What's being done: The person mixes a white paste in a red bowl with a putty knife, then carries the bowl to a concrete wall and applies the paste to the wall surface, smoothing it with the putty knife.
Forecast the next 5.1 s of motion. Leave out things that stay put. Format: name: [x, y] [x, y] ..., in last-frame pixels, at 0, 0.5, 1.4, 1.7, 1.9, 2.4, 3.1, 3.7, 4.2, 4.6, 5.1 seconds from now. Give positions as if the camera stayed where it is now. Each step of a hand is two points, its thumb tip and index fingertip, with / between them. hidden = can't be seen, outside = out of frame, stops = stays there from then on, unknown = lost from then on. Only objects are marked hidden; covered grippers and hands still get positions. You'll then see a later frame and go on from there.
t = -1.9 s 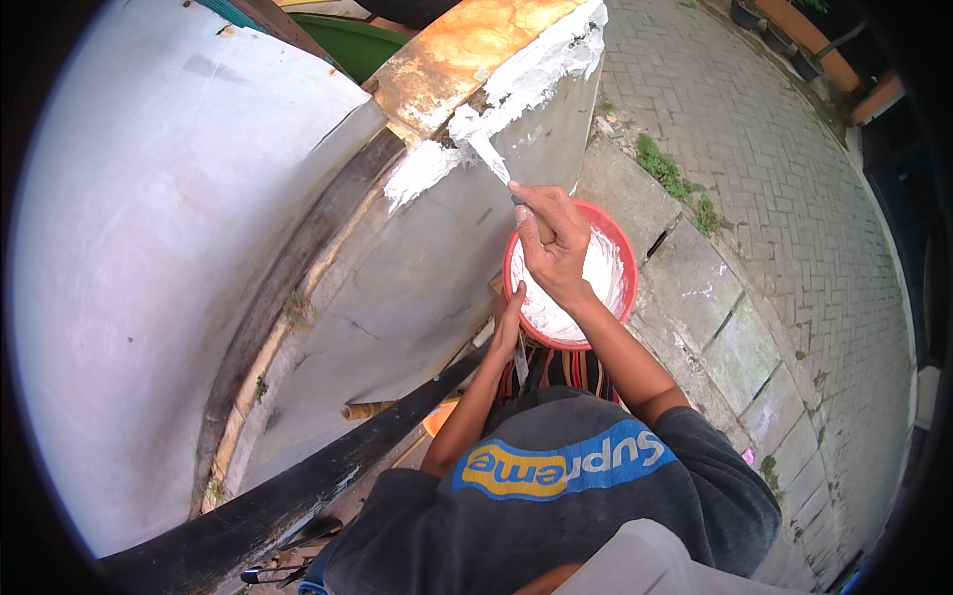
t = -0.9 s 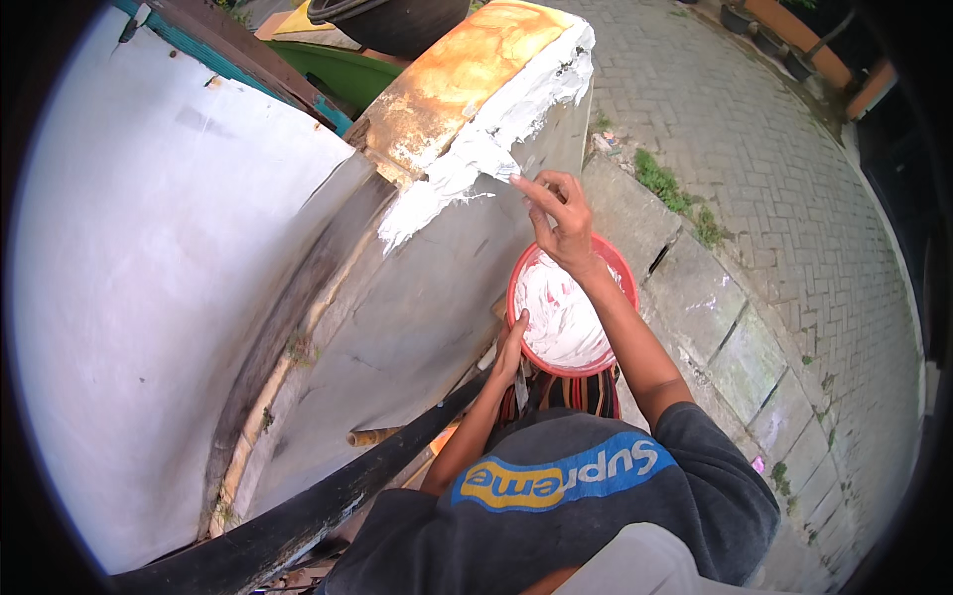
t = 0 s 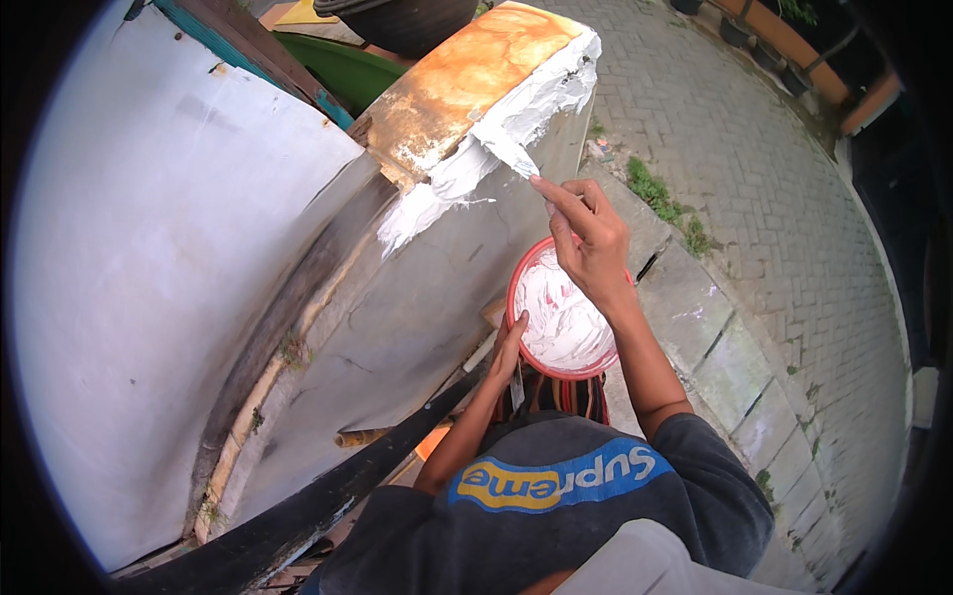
red bowl of white paste: [570, 308] [574, 314] [574, 311] [575, 311] [576, 311] [575, 310] [574, 306] [578, 302] [570, 297] [583, 265] [642, 269]
putty knife with wooden handle: [530, 174] [509, 208] [507, 214] [502, 209] [508, 200] [499, 212] [525, 184] [585, 127] [589, 157] [656, 313] [676, 271]
flat rectangular metal scraper plate: [517, 388] [519, 390] [522, 387] [523, 387] [522, 388] [522, 390] [519, 386] [522, 385] [516, 381] [538, 366] [584, 363]
left hand: [523, 314]/[523, 308] [525, 315]/[526, 307] [530, 311]/[529, 301] [531, 312]/[531, 302] [530, 312]/[529, 300] [527, 311]/[528, 301] [528, 310]/[530, 302] [528, 310]/[530, 303] [518, 307]/[520, 303] [532, 279]/[545, 290] [604, 288]/[575, 253]
right hand: [554, 212]/[536, 181] [534, 246]/[509, 216] [535, 246]/[513, 220] [540, 235]/[512, 213] [540, 228]/[516, 203] [538, 236]/[512, 213] [556, 210]/[540, 187] [599, 156]/[592, 129] [605, 188]/[589, 159] [667, 336]/[661, 317] [691, 288]/[689, 278]

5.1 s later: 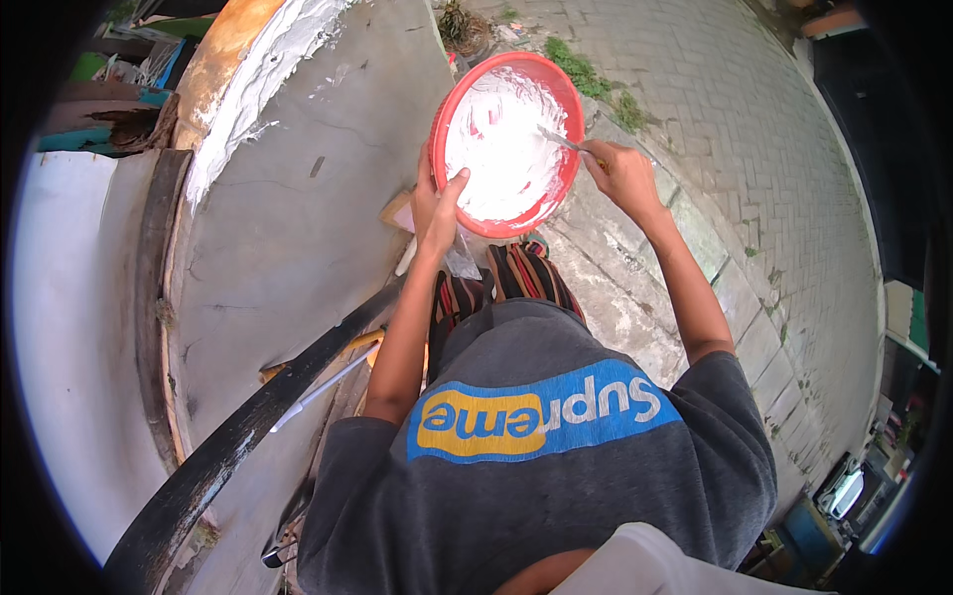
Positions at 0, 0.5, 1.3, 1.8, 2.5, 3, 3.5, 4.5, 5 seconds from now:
red bowl of white paste: [506, 144] [520, 154] [509, 244] [504, 232] stops
putty knife with wooden handle: [566, 143] [560, 202] [571, 230] [568, 228] [575, 204] [550, 140] [422, 107] [536, 91] [486, 110]
flat rectangular metal scraper plate: [460, 256] [505, 265] [494, 305] [492, 289] [523, 339] [475, 188] [394, 146] [402, 114] [423, 133]
left hand: [464, 171]/[436, 140] [483, 177]/[453, 168] [493, 266]/[482, 263] [473, 252]/[479, 263] [511, 310]/[501, 319] [450, 192]/[450, 183] [361, 135]/[371, 119] [376, 109]/[364, 94] [402, 126]/[391, 104]
right hand: [586, 160]/[584, 149] [567, 199]/[565, 206] [581, 227]/[572, 232] [574, 225]/[569, 231] [592, 202]/[577, 203] [579, 153]/[554, 140] [464, 130]/[431, 110] [561, 108]/[541, 88] [507, 93]/[510, 109]

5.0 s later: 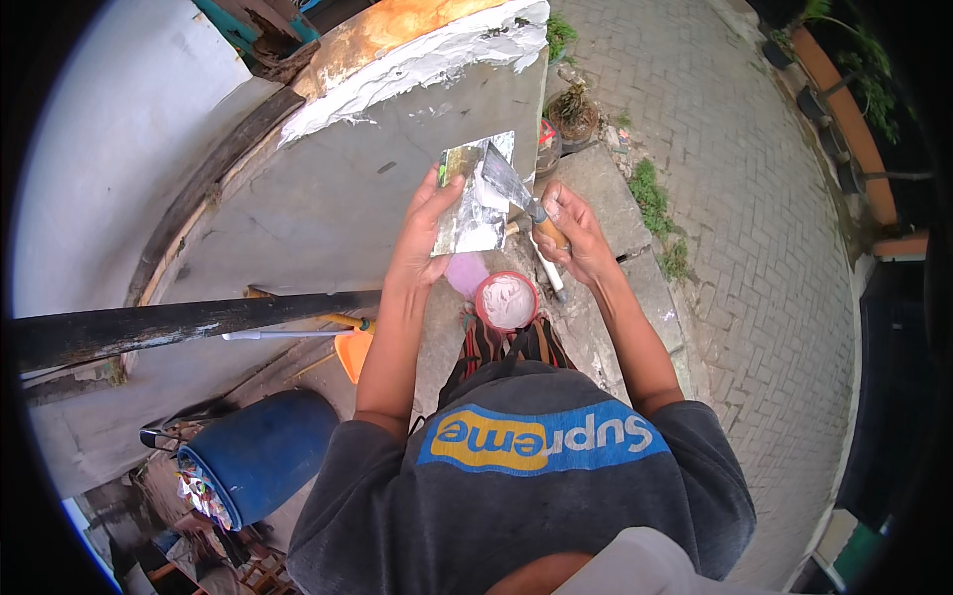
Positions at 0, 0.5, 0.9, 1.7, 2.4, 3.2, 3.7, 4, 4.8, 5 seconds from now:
putty knife with wooden handle: [529, 204] [584, 216] [550, 208] [520, 123] [461, 81] [437, 95] [467, 75] [456, 80] [476, 67] [466, 70]
flat rectangular metal scraper plate: [475, 195] [460, 210] [468, 227] [453, 239] [420, 261] [427, 267] [432, 268] [472, 242] [461, 249] [472, 233]
left hand: [462, 181]/[466, 158] [446, 188]/[429, 166] [463, 206]/[475, 200] [438, 225]/[451, 214] [408, 246]/[422, 237] [417, 251]/[431, 242] [424, 253]/[438, 247] [459, 225]/[475, 219] [447, 234]/[461, 223] [457, 220]/[474, 208]
right hand: [550, 200]/[548, 212] [596, 215]/[594, 217] [562, 205]/[562, 208] [543, 137]/[522, 126] [436, 118]/[469, 85] [428, 142]/[431, 100] [475, 130]/[461, 83] [472, 132]/[455, 86] [490, 111]/[477, 75] [483, 115]/[467, 79]

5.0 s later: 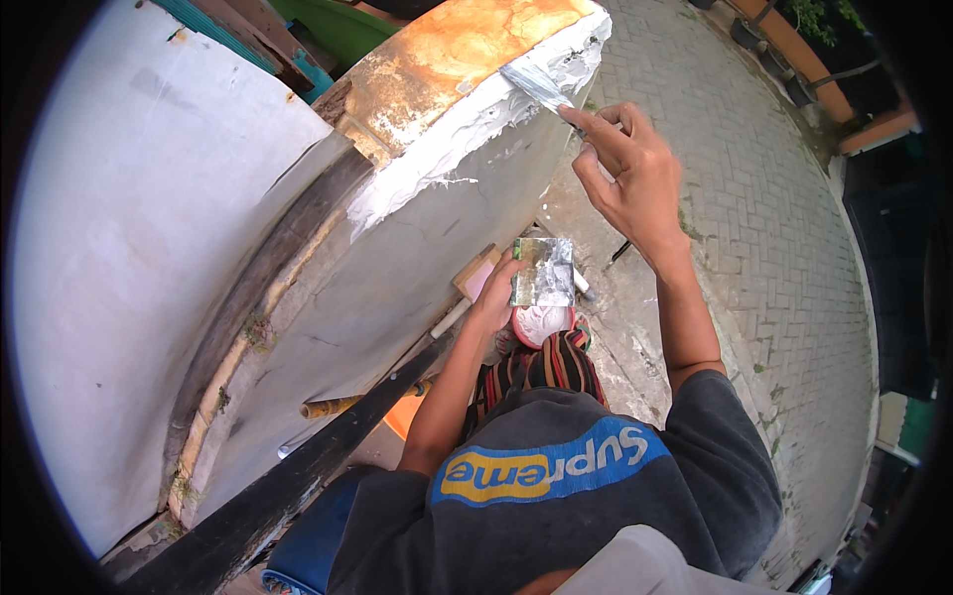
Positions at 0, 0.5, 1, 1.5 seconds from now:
putty knife with wooden handle: [560, 104] [583, 112] [520, 127] [457, 174]
flat rectangular metal scraper plate: [542, 272] [541, 260] [503, 296] [522, 283]
left hand: [525, 263]/[532, 245] [519, 246]/[527, 231] [495, 266]/[501, 252] [493, 282]/[497, 266]
right hand: [589, 155]/[567, 116] [578, 163]/[579, 118] [494, 175]/[523, 130] [429, 227]/[465, 165]

